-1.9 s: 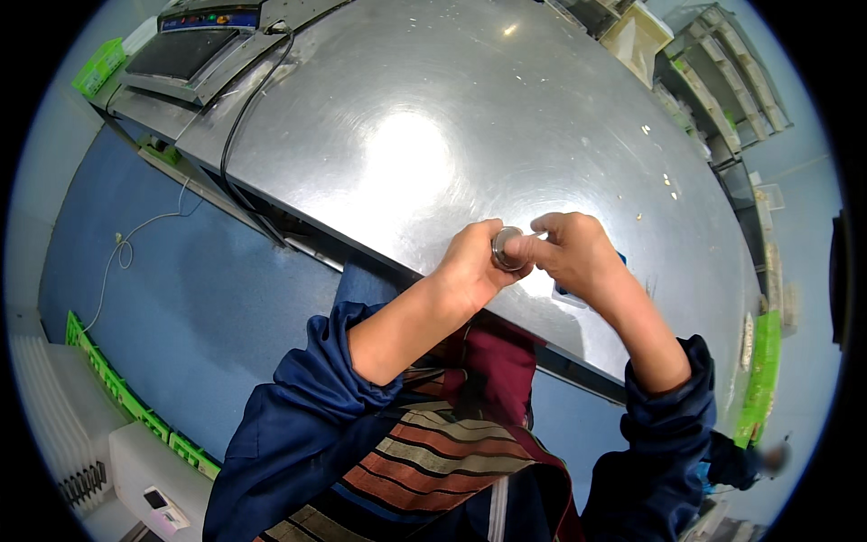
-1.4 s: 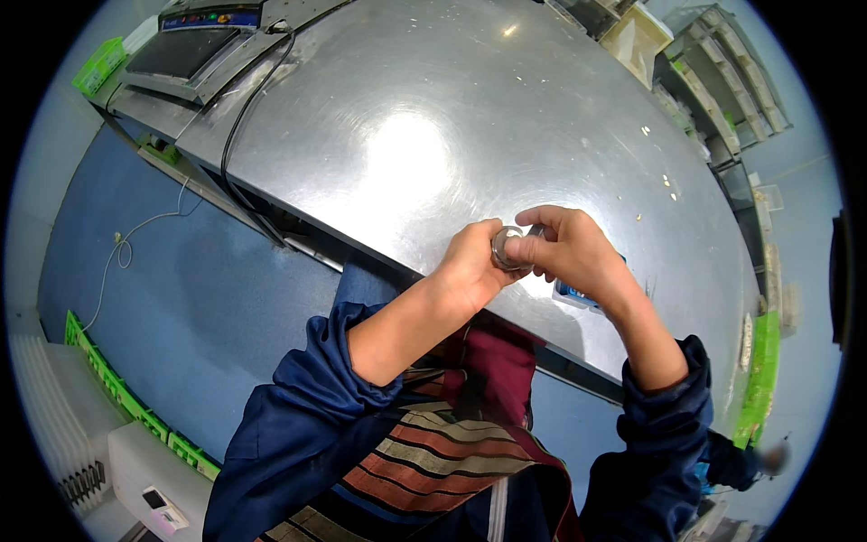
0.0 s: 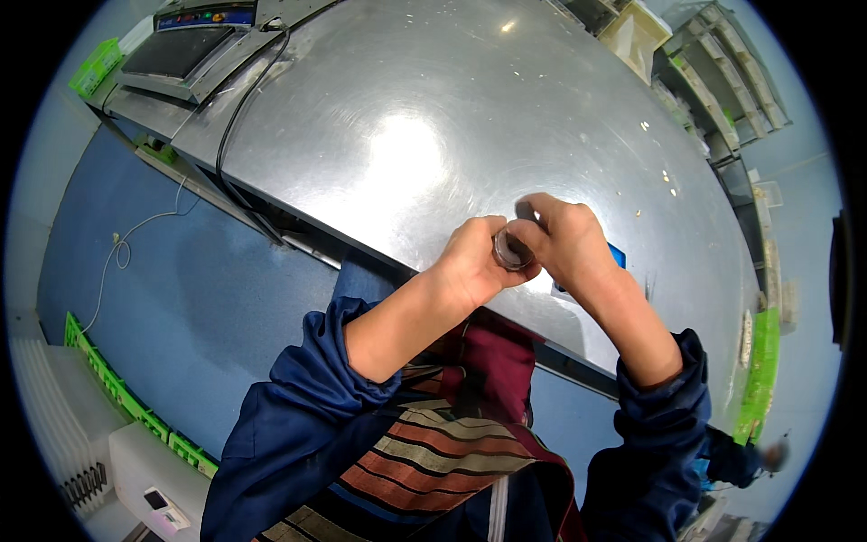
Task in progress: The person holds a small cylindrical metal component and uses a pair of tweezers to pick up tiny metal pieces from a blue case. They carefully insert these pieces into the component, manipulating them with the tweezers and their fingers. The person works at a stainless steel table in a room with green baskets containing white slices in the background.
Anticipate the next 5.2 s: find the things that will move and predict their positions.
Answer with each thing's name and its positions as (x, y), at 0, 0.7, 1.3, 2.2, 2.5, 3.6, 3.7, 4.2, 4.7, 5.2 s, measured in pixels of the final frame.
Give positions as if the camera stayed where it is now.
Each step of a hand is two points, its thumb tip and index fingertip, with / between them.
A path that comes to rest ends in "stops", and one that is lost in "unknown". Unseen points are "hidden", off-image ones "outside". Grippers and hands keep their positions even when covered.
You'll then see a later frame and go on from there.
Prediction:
small cylindrical metal component: (512, 248) (515, 240) (520, 250) (521, 252) (527, 255) (534, 269) (535, 269) (533, 275) (531, 272) (518, 289)
flat metal wing key: (522, 224) (575, 259) (558, 265) (569, 243) (562, 250) (542, 257) (544, 251) (546, 270) (551, 264) (567, 259)
left hand: (505, 222)/(529, 227) (503, 212)/(531, 225) (509, 223)/(538, 237) (512, 223)/(534, 239) (519, 228)/(540, 236) (528, 243)/(548, 245) (528, 243)/(549, 244) (528, 246)/(550, 251) (527, 245)/(553, 253) (521, 255)/(534, 274)
right hand: (517, 222)/(526, 214) (552, 260)/(556, 229) (528, 281)/(537, 237) (588, 243)/(575, 229) (579, 257)/(573, 253) (554, 243)/(568, 245) (554, 239)/(563, 244) (544, 255)/(538, 242) (542, 303)/(548, 246) (526, 265)/(552, 282)

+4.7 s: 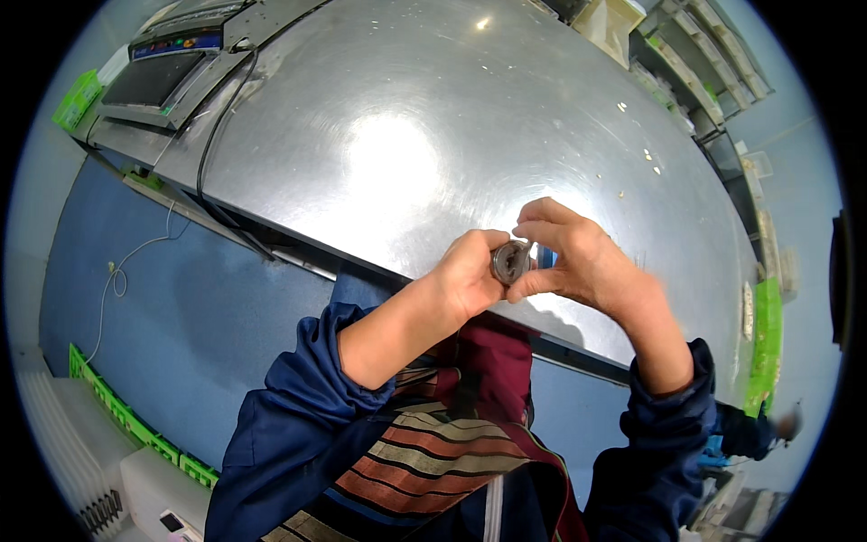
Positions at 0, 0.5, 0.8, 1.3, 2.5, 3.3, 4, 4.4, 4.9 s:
small cylindrical metal component: (511, 263) (499, 281) (523, 264) (511, 254) (504, 278) (506, 279) (493, 246) (496, 247) (492, 253)
flat metal wing key: (526, 252) (542, 246) (552, 242) (568, 237) hidden hidden (499, 255) (499, 249) (500, 241)
left hand: (504, 237)/(531, 242) (499, 247)/(514, 265) (516, 230)/(545, 249) (513, 216)/(534, 245) (523, 256)/(531, 267) (519, 246)/(525, 266) (490, 231)/(501, 237) (496, 230)/(510, 238) (500, 233)/(502, 238)
right hand: (520, 293)/(522, 235) (502, 256)/(531, 271) (524, 239)/(559, 266) (563, 230)/(563, 234) (537, 283)/(524, 262) (524, 289)/(531, 262) (484, 246)/(516, 263) (488, 252)/(521, 263) (500, 239)/(510, 267)

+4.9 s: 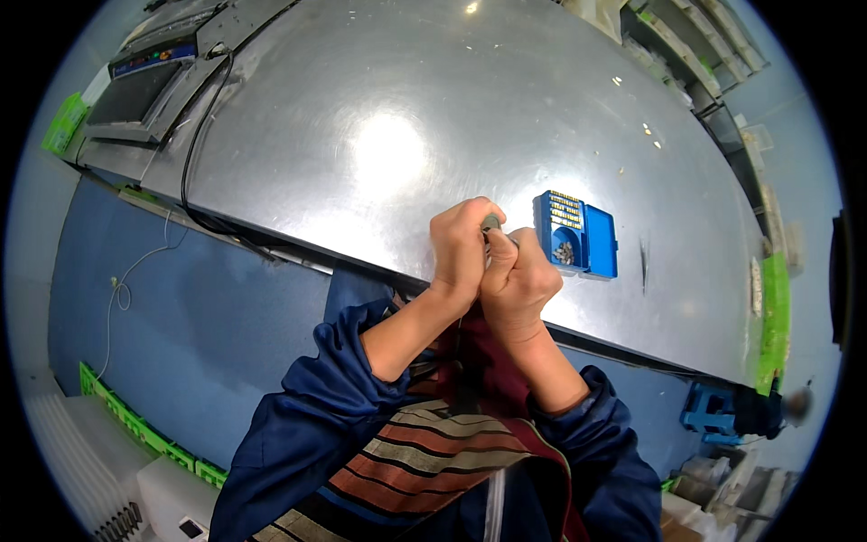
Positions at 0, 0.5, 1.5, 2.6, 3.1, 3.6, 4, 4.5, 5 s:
small cylindrical metal component: (486, 241) hidden hidden (445, 203) (483, 221) (518, 241) (511, 238) stops
flat metal wing key: (493, 228) (498, 230) (491, 246) (572, 254) (532, 260) (570, 265) (563, 263) (556, 265) (620, 279)
left hand: (493, 219)/(496, 224) (498, 223)/(501, 226) (492, 220)/(492, 229) (423, 167)/(465, 182) (457, 188)/(491, 196) (484, 215)/(531, 217) (476, 214)/(530, 218) (483, 209)/(535, 221) (482, 214)/(512, 221)
right hand: (492, 226)/(506, 254) (508, 227)/(505, 247) (510, 233)/(497, 258) (617, 243)/(573, 256) (494, 260)/(525, 252) (524, 260)/(546, 242) (516, 259)/(545, 230) (518, 255)/(536, 227) (591, 273)/(597, 294)

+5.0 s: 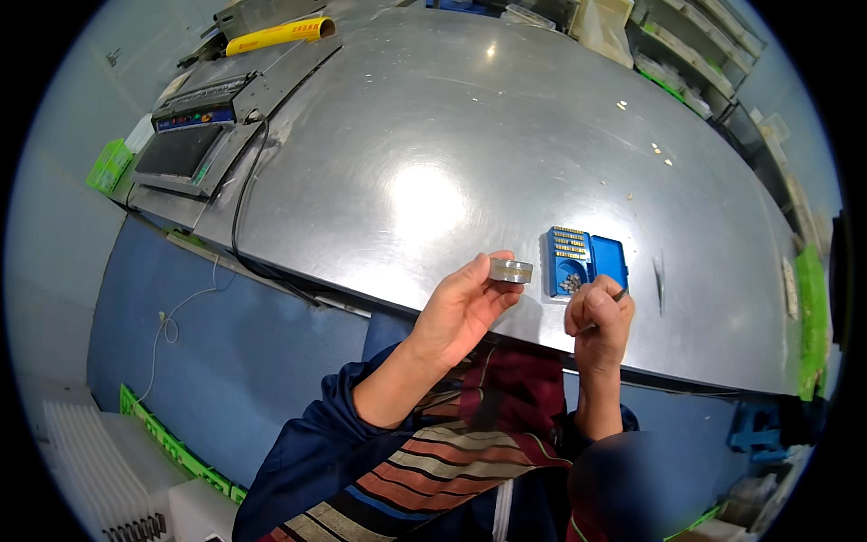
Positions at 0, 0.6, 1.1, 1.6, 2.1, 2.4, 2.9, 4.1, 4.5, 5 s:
small cylindrical metal component: (511, 271) (506, 277) (501, 279) (507, 283) (501, 279) (499, 282) (477, 285) (377, 198) stops
flat metal wing key: (612, 299) (555, 307) (550, 307) (551, 309) (545, 303) (542, 305) (525, 312) (652, 329) stops
metal tweezers: (660, 285) (660, 285) (660, 285) (660, 285) (660, 285) (660, 285) (660, 285) (655, 275) (620, 295) (596, 280)
left hand: (480, 254)/(512, 258) (475, 255)/(516, 263) (474, 258)/(518, 268) (483, 263)/(514, 263) (473, 261)/(521, 273) (480, 265)/(522, 276) (459, 259)/(502, 266) (553, 304)/(537, 208) (558, 307)/(565, 221) (554, 306)/(566, 223)
right hand: (584, 297)/(593, 316) (520, 303)/(533, 266) (518, 298)/(529, 273) (523, 298)/(536, 278) (516, 299)/(529, 275) (516, 299)/(527, 277) (495, 311)/(517, 287) (662, 283)/(667, 288) (618, 316)/(622, 308) (593, 305)/(603, 304)

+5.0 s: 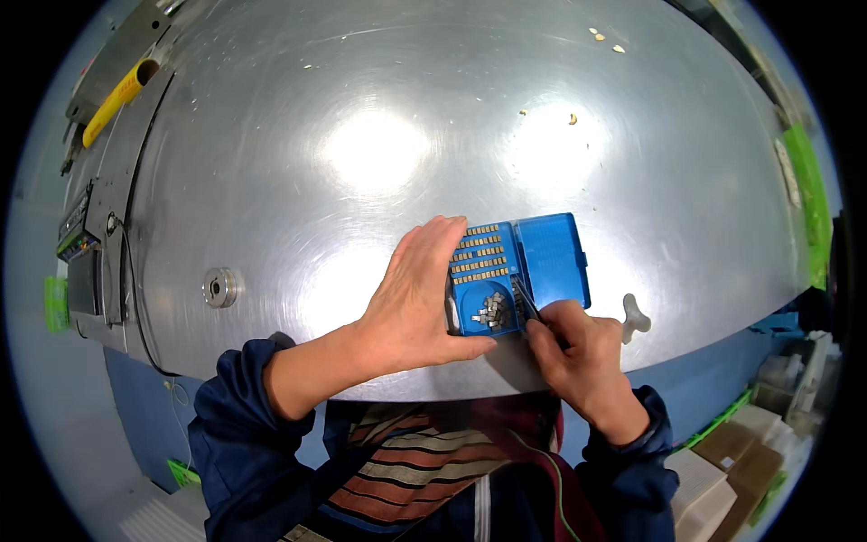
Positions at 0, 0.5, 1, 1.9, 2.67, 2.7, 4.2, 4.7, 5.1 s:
metal tweezers: (530, 305) (530, 302) (540, 311) (532, 314) (517, 303) (518, 303) (503, 304) (496, 306) (495, 306)
left hand: (479, 339)/(466, 221) (482, 340)/(463, 221) outside outside (523, 441)/(513, 438) (522, 440)/(511, 438) (520, 441)/(502, 437) stops
right hand: (536, 324)/(551, 324) (536, 319)/(547, 321) (545, 333)/(560, 333) (524, 327)/(537, 314) (532, 328)/(540, 326) (532, 328)/(539, 327) (522, 327)/(528, 328) (515, 326)/(520, 326) (514, 325)/(520, 326)

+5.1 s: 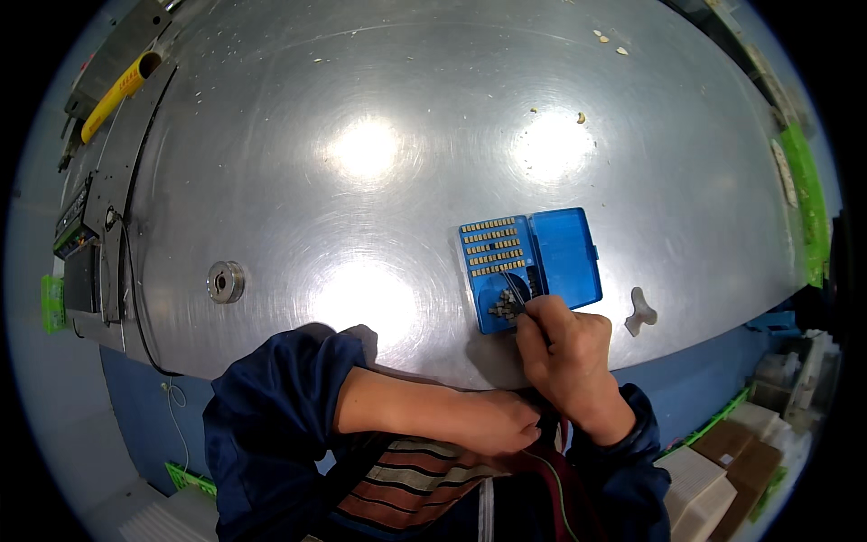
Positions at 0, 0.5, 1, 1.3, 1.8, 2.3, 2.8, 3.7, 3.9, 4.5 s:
metal tweezers: (516, 295) (516, 294) (538, 300) (559, 339) (502, 404) (552, 400) (511, 421) (473, 244) stops
tiny metal type piece: hidden hidden (527, 267) (546, 299) (483, 359) (461, 336) (495, 370) hidden hidden hidden
left hand: (535, 435)/(515, 434) (535, 434)/(517, 432) (547, 444)/(535, 445) (499, 315)/(525, 312) (468, 342)/(486, 349) (443, 336)/(463, 342) (482, 366)/(503, 363) (386, 327)/(386, 308) stops
right hand: (529, 317)/(535, 317) (527, 317)/(533, 318) (554, 329)/(558, 336) (569, 370)/(575, 377) (517, 426)/(526, 432) (544, 411)/(555, 402) (509, 392)/(502, 383) (514, 242)/(512, 230) stops

